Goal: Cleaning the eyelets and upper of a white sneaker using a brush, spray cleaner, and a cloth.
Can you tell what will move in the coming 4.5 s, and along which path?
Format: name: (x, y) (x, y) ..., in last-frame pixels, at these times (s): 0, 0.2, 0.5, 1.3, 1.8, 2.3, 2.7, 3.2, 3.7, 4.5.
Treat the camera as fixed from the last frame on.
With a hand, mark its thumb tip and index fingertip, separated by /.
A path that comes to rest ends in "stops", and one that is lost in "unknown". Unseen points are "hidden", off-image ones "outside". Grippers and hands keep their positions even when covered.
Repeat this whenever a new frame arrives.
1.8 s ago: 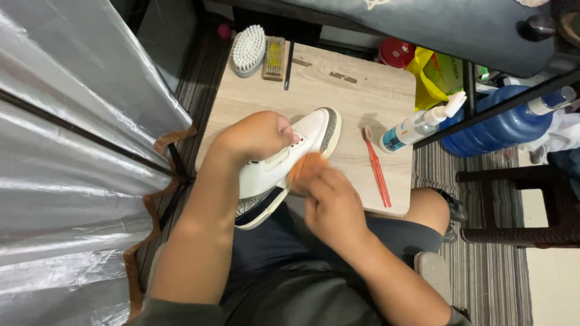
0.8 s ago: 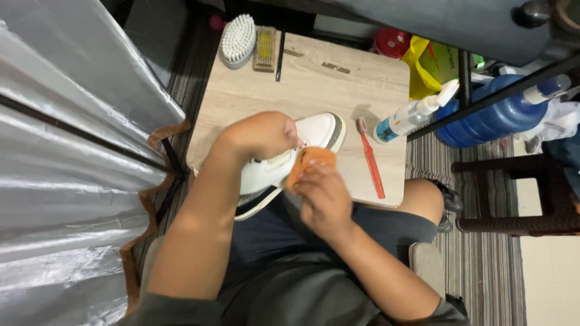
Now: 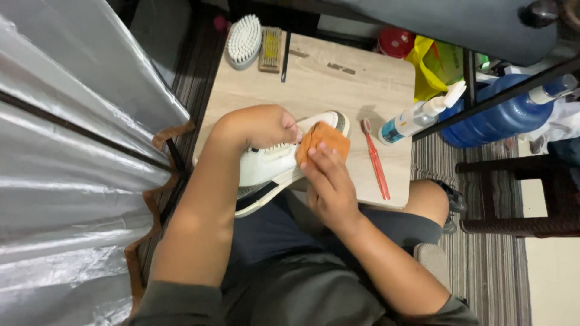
white sneaker: (279, 163) (281, 157) (273, 152) (278, 153) (277, 157) (274, 153) (271, 155) stops
orange cloth: (323, 145) (306, 177) (363, 109) (334, 95) stops
spray cleaner bottle with blue label: (416, 118) (416, 118) (416, 118) (416, 118) (416, 118) (418, 117) (374, 188) (322, 204) (317, 204) (318, 218)
left hand: (297, 137)/(290, 145) (291, 131)/(286, 139) (278, 120)/(276, 128) (284, 123)/(282, 128) (274, 158)/(243, 139) (268, 150)/(245, 133) (266, 150)/(253, 140) (265, 153)/(258, 146) stops
right hand: (311, 170)/(300, 163) (311, 195)/(294, 196) (374, 134)/(371, 110) (293, 158)/(306, 123) (297, 156)/(312, 119) (399, 124)/(449, 97) (371, 187)/(387, 134) (311, 180)/(299, 162) (302, 179)/(289, 168) (302, 193)/(289, 178)

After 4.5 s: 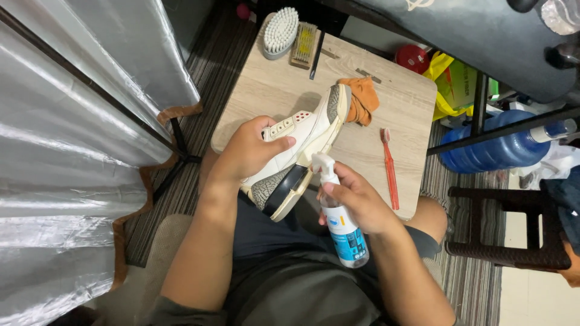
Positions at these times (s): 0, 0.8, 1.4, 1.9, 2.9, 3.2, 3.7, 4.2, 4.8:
white sneaker: (297, 150) (303, 152) (306, 151) (307, 150) (314, 160) stops
spray cleaner bottle with blue label: (340, 215) (448, 152) (446, 143) (439, 139) stops
red toothbrush: (391, 168) (391, 168) (391, 168) (395, 163) (343, 195) (337, 192) (330, 161) (334, 182) (329, 177)
left hand: (292, 142)/(284, 137) (295, 141)/(284, 139) (298, 143)/(285, 142) (300, 142)/(284, 144) (304, 160)/(298, 158) (306, 159)/(308, 160) (311, 156)/(316, 153) (308, 159)/(312, 158) (306, 161)/(309, 163)
right hand: (326, 187)/(314, 171) (469, 136)/(502, 122) (425, 138)/(470, 133) (383, 175)/(408, 164) (347, 215)/(344, 190) (342, 220)/(338, 195) (332, 198)/(331, 167) (344, 229)/(340, 196) (341, 228)/(337, 192)

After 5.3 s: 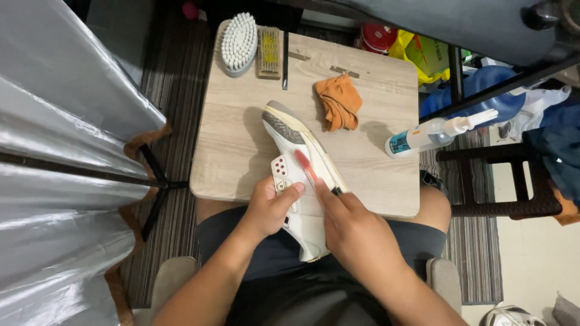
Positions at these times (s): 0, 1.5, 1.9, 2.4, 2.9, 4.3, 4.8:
red toothbrush: (312, 175) (326, 199) (310, 169) (329, 186) (322, 176) (325, 182) (318, 169)
left hand: (300, 185)/(304, 185) (303, 183)/(306, 184) (305, 183)/(302, 192) (307, 183)/(305, 188) (309, 182)/(308, 187) (308, 182)/(313, 179) (306, 180)/(313, 175)
right hand: (330, 218)/(320, 182) (345, 239)/(335, 208) (329, 203)/(319, 177) (349, 227)/(339, 193) (342, 217)/(332, 183) (339, 219)/(331, 190) (333, 208)/(325, 175)

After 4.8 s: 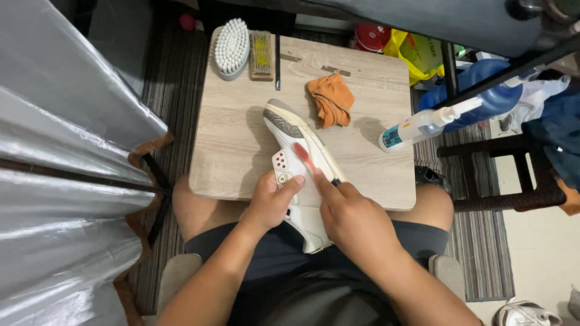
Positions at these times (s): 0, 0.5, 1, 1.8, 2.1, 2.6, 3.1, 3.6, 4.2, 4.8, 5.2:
white sneaker: (305, 177) (309, 177) (304, 160) (305, 179) (308, 178) (301, 174) (303, 176) stops
red toothbrush: (311, 166) (325, 190) (290, 148) (309, 167) (334, 204) (300, 157) (303, 160) (317, 183) (314, 179) (324, 188) (310, 168)
left hand: (300, 177)/(307, 173) (302, 179)/(308, 176) (304, 179)/(308, 176) (306, 176)/(303, 183) (303, 178)/(308, 176) (302, 178)/(305, 175) (302, 179)/(301, 185) (308, 178)/(304, 185) (303, 179)/(310, 176) (303, 178)/(308, 178) (307, 174)/(305, 180)
right hand: (327, 203)/(318, 171) (342, 231)/(334, 198) (313, 191)/(297, 151) (327, 202)/(316, 175) (351, 246)/(342, 211) (321, 196)/(310, 163) (323, 195)/(311, 169) (336, 224)/(326, 196) (332, 219)/(322, 185) (340, 228)/(331, 196) (326, 202)/(316, 176)

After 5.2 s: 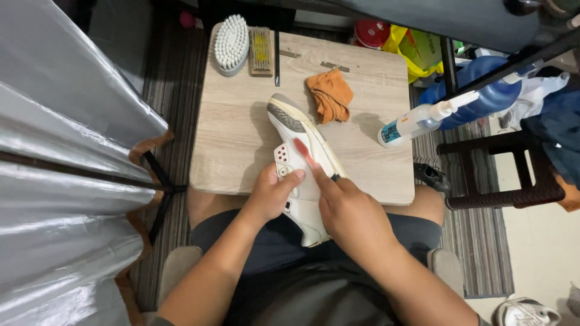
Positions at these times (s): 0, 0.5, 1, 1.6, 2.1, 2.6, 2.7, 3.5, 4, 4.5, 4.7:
white sneaker: (306, 171) (310, 170) (309, 175) (309, 172) (311, 173) (309, 171) (309, 174) (311, 173) (306, 159) (309, 172) (308, 154)
red toothbrush: (310, 161) (333, 196) (313, 162) (310, 155) (328, 181) (306, 154) (312, 167) (324, 181) (297, 146) (312, 166) (293, 142)
right hand: (325, 195)/(316, 169) (350, 237)/(341, 203) (329, 201)/(321, 169) (326, 195)/(317, 159) (343, 221)/(337, 188) (324, 193)/(314, 159) (332, 209)/(320, 172) (339, 222)/(331, 188) (313, 182)/(304, 150) (332, 207)/(319, 166) (313, 176)/(302, 155)

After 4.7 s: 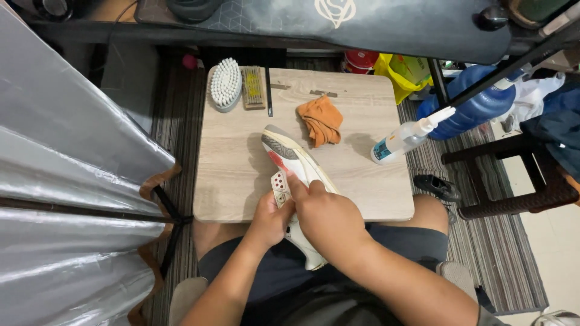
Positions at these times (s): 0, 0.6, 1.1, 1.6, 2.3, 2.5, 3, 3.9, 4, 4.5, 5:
white sneaker: (302, 178) (301, 177) (307, 196) (306, 197) (305, 198) (306, 198) (305, 198) stops
red toothbrush: (285, 168) (286, 169) (309, 190) (311, 195) (320, 206) (325, 208) (318, 202) (326, 208) (320, 203) (317, 198) (299, 177)
right hand: (306, 199)/(295, 179) (312, 208)/(293, 173) (333, 231)/(319, 194) (336, 237)/(319, 198) (339, 248)/(329, 212) (344, 250)/(334, 214) (337, 243)/(326, 208) (346, 252)/(336, 214) (340, 245)/(330, 209) (337, 238)/(326, 203) (321, 215)/(307, 182)

